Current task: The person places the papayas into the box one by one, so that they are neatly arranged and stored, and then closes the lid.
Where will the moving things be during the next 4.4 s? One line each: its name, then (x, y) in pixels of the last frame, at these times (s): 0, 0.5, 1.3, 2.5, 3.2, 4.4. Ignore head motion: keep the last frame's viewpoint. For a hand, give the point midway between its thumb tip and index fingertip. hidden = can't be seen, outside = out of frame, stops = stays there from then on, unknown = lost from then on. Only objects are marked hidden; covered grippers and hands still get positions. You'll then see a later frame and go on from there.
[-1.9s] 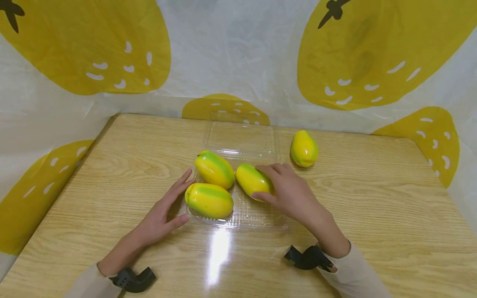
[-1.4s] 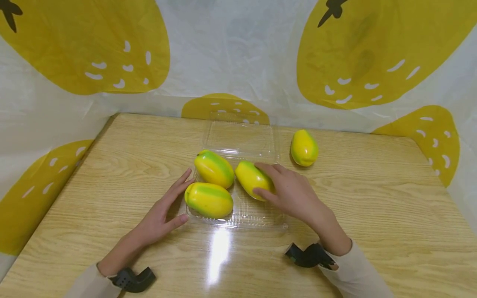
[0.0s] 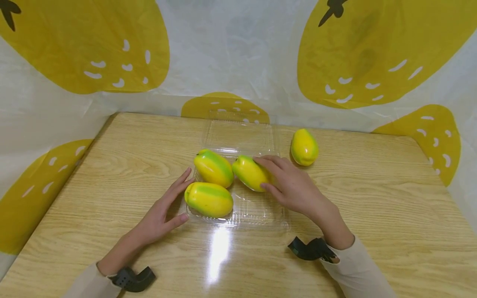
yellow-green papaya: (305, 147) (305, 147) (305, 147) (303, 146) (304, 146) (295, 143)
right hand: (263, 173) (274, 161) (321, 139) (315, 146) (316, 145) (309, 146)

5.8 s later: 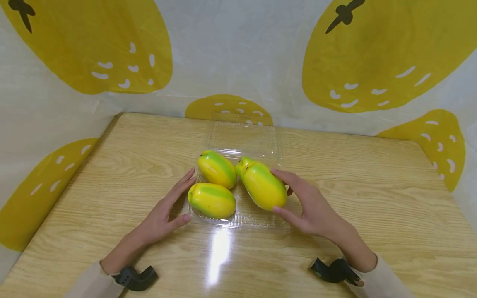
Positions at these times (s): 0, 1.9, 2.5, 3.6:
yellow-green papaya: (264, 186) (256, 204) stops
right hand: (278, 192) (263, 209) (265, 209) (268, 206)

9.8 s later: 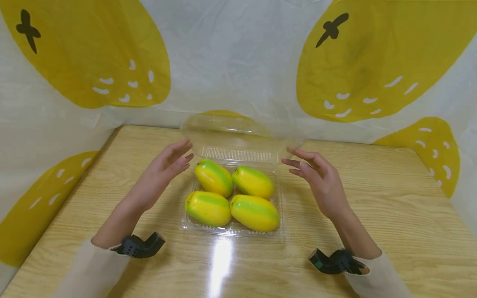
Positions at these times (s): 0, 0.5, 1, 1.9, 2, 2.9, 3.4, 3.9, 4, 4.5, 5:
clear plastic clamshell box: (234, 186) (236, 192) (236, 196) stops
left hand: (190, 151) (190, 170) (189, 186) (185, 196) (186, 198) (188, 200) stops
right hand: (302, 160) (307, 174) (307, 193) (299, 211) (297, 210) (291, 213) (289, 214) stops

